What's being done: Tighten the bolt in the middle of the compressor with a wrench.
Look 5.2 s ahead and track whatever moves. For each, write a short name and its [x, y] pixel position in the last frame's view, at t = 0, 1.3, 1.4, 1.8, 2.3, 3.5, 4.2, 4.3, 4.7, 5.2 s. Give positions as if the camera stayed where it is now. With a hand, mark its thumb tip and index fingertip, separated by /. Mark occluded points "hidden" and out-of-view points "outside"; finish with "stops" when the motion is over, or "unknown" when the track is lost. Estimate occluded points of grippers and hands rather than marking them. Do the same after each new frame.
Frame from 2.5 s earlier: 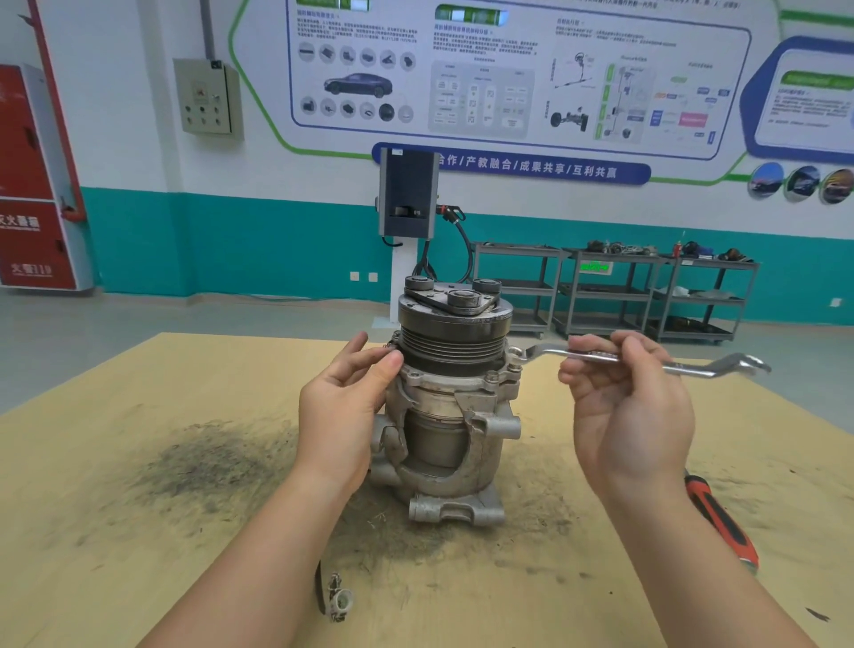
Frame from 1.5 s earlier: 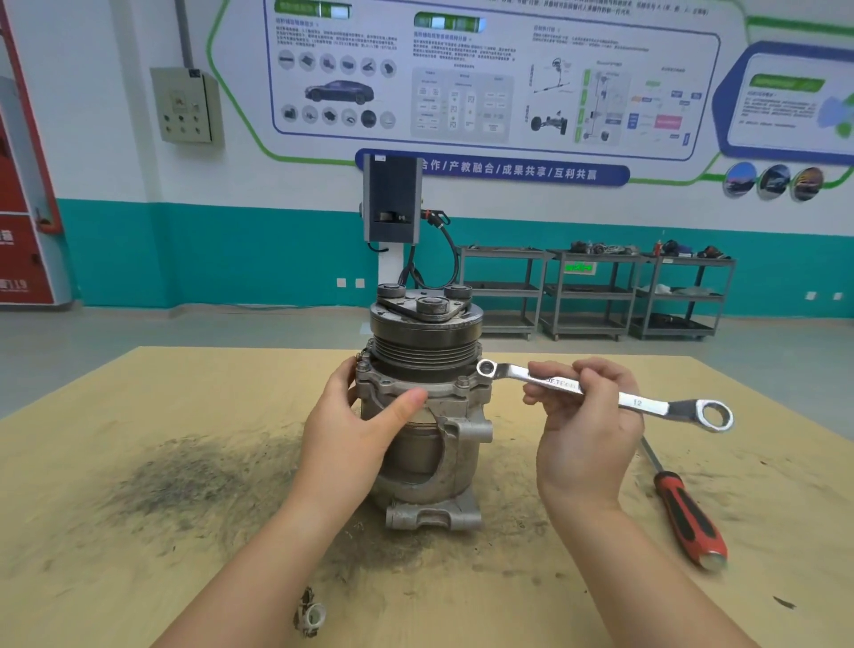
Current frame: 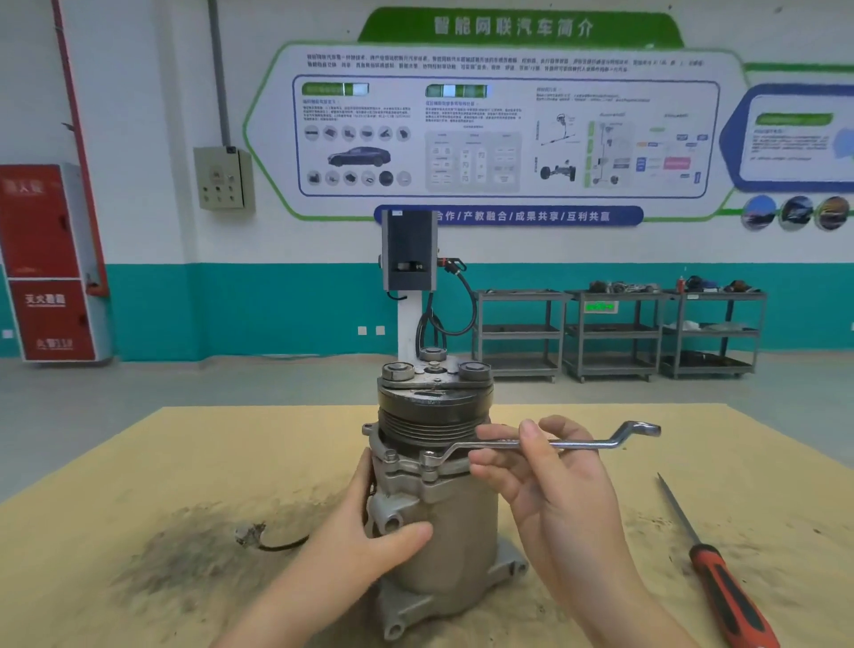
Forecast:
silver offset ring wrench: [543, 445] [530, 451] [562, 434] [546, 442] [436, 527] [577, 443] [384, 556] [457, 541] [542, 441] [481, 535]
left hand: [438, 537]/[402, 429] [433, 503]/[405, 437] [429, 502]/[401, 433] [427, 504]/[402, 437] [424, 514]/[400, 453] [451, 536]/[413, 447] [412, 528]/[390, 462] [436, 532]/[407, 461] [451, 538]/[417, 449] [395, 472]/[398, 444]
right hand: [522, 421]/[534, 413] [494, 420]/[508, 403] [547, 413]/[563, 397] [549, 419]/[540, 419] [402, 492]/[386, 477] [573, 417]/[554, 416] [370, 516]/[373, 507] [411, 497]/[390, 487] [544, 419]/[519, 423] [437, 485]/[413, 486]

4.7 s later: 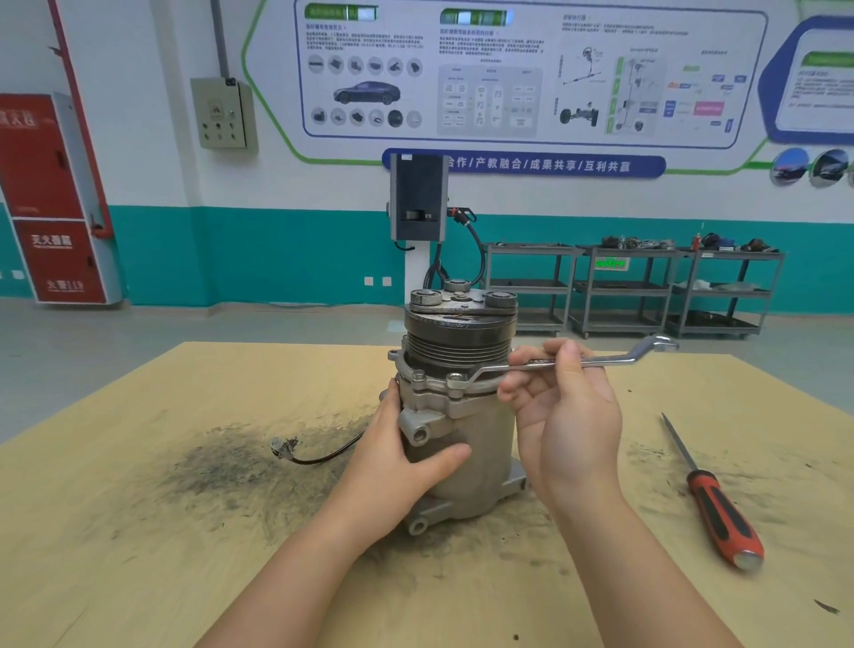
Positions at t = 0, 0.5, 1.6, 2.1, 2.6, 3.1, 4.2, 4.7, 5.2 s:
gray metal compressor: [459, 405] [457, 405] [456, 406] [459, 404] [445, 398] [443, 401] [445, 395] [445, 402] [444, 403]
silver offset ring wrench: [564, 363] [513, 431] [573, 402] [655, 359] [582, 354] [584, 372] [611, 358] [566, 416] [629, 375]
left hand: [473, 448]/[440, 372] [423, 387]/[426, 363] [463, 432]/[396, 343] [464, 417]/[419, 350] [400, 379]/[400, 352] [406, 371]/[409, 365] [492, 384]/[365, 350] [457, 400]/[388, 338] [441, 400]/[406, 346]
right hand: [567, 344]/[544, 346] [473, 387]/[449, 389] [547, 368]/[522, 351] [654, 336]/[640, 328] [581, 330]/[562, 331] [578, 345]/[562, 345] [604, 336]/[585, 338] [537, 365]/[501, 368] [609, 341]/[596, 330]

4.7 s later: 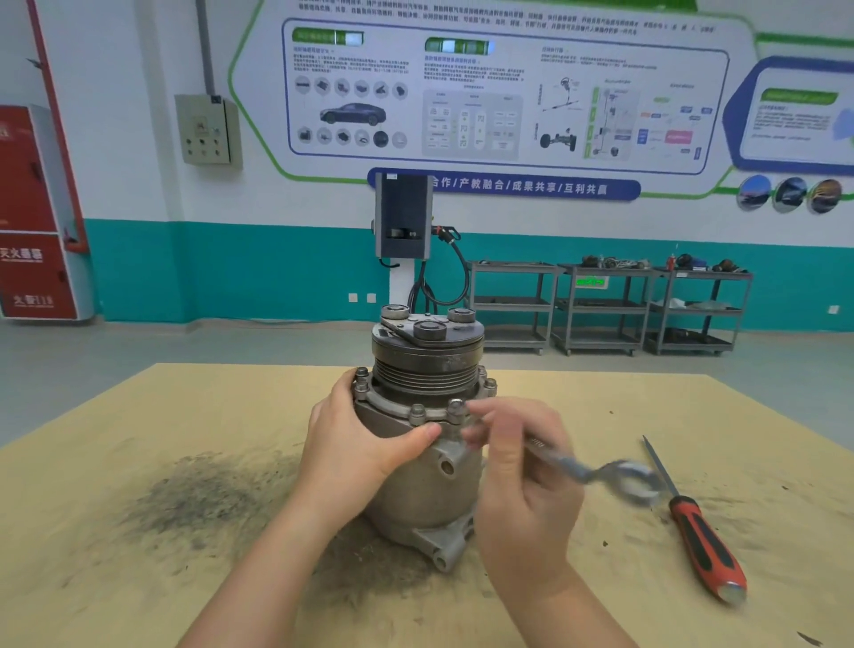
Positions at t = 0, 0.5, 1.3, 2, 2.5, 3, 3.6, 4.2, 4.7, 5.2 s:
silver offset ring wrench: [547, 453] [608, 409] [586, 383] [597, 393] [517, 462] [603, 393] [582, 389] [598, 394] [598, 405] [583, 435]
left hand: [437, 431]/[368, 364] [421, 431]/[386, 372] [462, 454]/[359, 360] [436, 443]/[364, 361] [443, 447]/[376, 362] [424, 456]/[372, 369] [422, 454]/[377, 371] [428, 449]/[381, 376] [431, 444]/[378, 379] [422, 441]/[389, 384]
right hand: [517, 400]/[481, 401] [588, 373]/[575, 363] [580, 359]/[563, 362] [591, 366]/[588, 374] [493, 414]/[480, 418] [601, 358]/[577, 367] [580, 365]/[563, 361] [589, 366]/[569, 372] [595, 373]/[567, 378] [550, 392]/[512, 389]

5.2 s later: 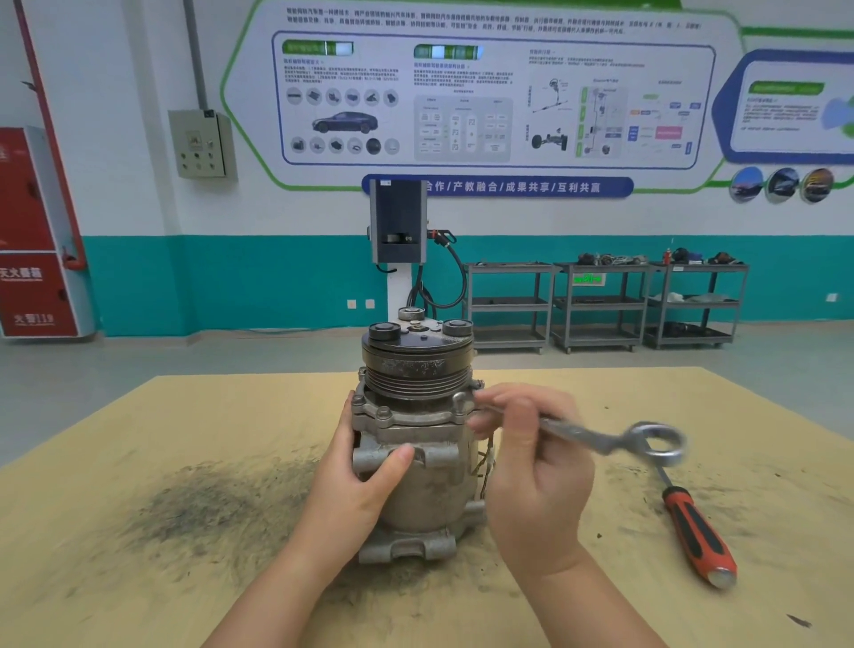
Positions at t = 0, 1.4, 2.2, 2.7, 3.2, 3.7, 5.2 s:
silver offset ring wrench: [560, 428] [568, 392] [604, 399] [563, 384] [543, 374] [556, 410] [536, 383]
left hand: [414, 442]/[381, 388] [446, 452]/[345, 374] [438, 454]/[349, 367] [369, 437]/[325, 370] [414, 425]/[365, 375] [417, 429]/[368, 370] [447, 434]/[351, 369]
right hand: [528, 387]/[493, 386] [560, 376]/[560, 372] [599, 368]/[589, 371] [557, 361]/[547, 361] [534, 357]/[529, 359] [532, 377]/[522, 378] [519, 363]/[510, 363]

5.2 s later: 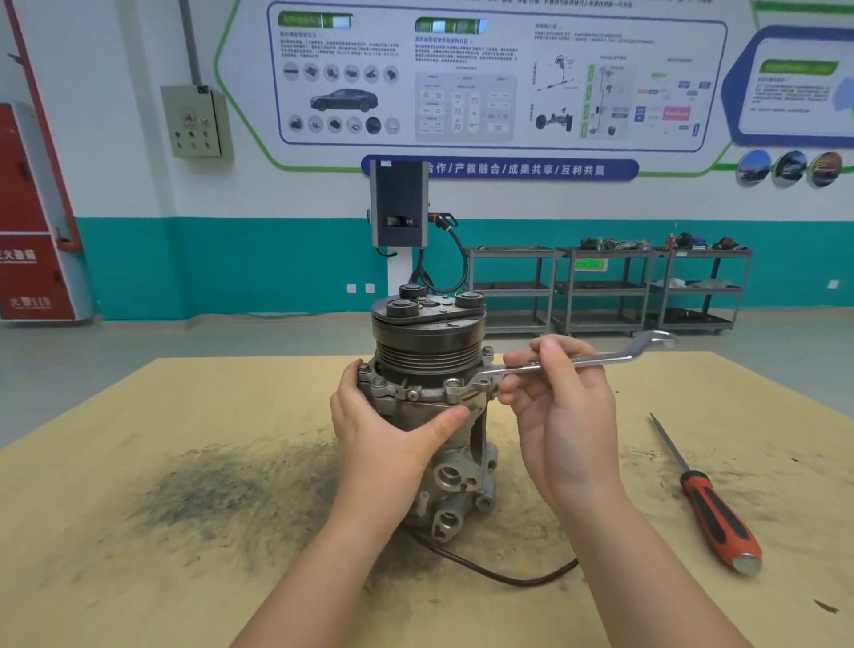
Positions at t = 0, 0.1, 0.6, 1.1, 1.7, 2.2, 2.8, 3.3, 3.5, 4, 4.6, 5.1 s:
silver offset ring wrench: [560, 363] [573, 376] [617, 371] [585, 360] [544, 403] [600, 368] [583, 362] [484, 401] [577, 374] [533, 370] [568, 365] [580, 383]
left hand: [468, 416]/[363, 349] [469, 415]/[361, 349] [440, 402]/[384, 350] [407, 391]/[382, 363] [420, 395]/[388, 357] [385, 377]/[366, 353] [471, 421]/[372, 357] [469, 418]/[391, 369] [428, 439]/[396, 365] [437, 423]/[403, 375] [456, 417]/[393, 367] [446, 416]/[392, 373]
right hand: [542, 342]/[533, 342] [543, 351]/[537, 349] [612, 344]/[603, 343] [574, 335]/[557, 335] [501, 373]/[490, 367] [572, 339]/[560, 333] [559, 334]/[545, 340] [450, 374]/[434, 363] [555, 350]/[556, 339] [520, 348]/[525, 343] [548, 351]/[568, 336] [555, 356]/[557, 362]

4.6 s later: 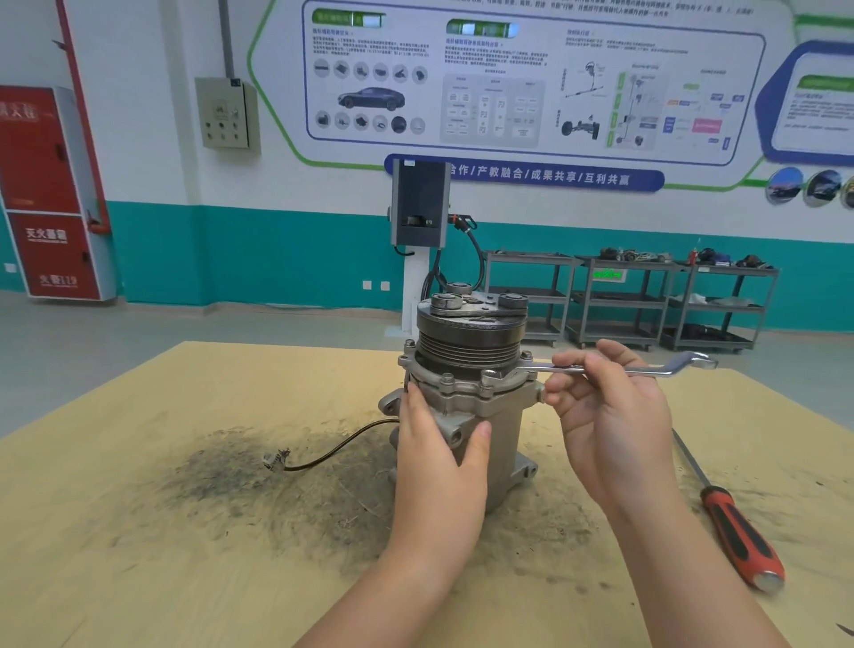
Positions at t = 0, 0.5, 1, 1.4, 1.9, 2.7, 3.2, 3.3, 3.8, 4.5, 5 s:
silver offset ring wrench: [599, 370] [615, 387] [652, 371] [605, 359] [574, 404] [621, 368] [618, 369] [630, 379] [645, 374] [622, 370] [573, 389]
left hand: [484, 414]/[423, 362] [474, 413]/[422, 368] [434, 410]/[420, 362] [412, 363]/[414, 361] [411, 362]/[407, 359] [423, 365]/[413, 351] [459, 400]/[423, 365] [460, 402]/[422, 367] [445, 380]/[432, 361] [455, 377]/[417, 349] [464, 392]/[394, 359]
right hand: [580, 356]/[601, 342] [591, 360]/[594, 365] [651, 347]/[644, 350] [601, 339]/[595, 338] [538, 371]/[523, 367] [616, 347]/[605, 341] [613, 349]/[602, 349] [612, 353]/[605, 354] [643, 353]/[630, 350] [617, 351]/[608, 351] [539, 351]/[529, 348]

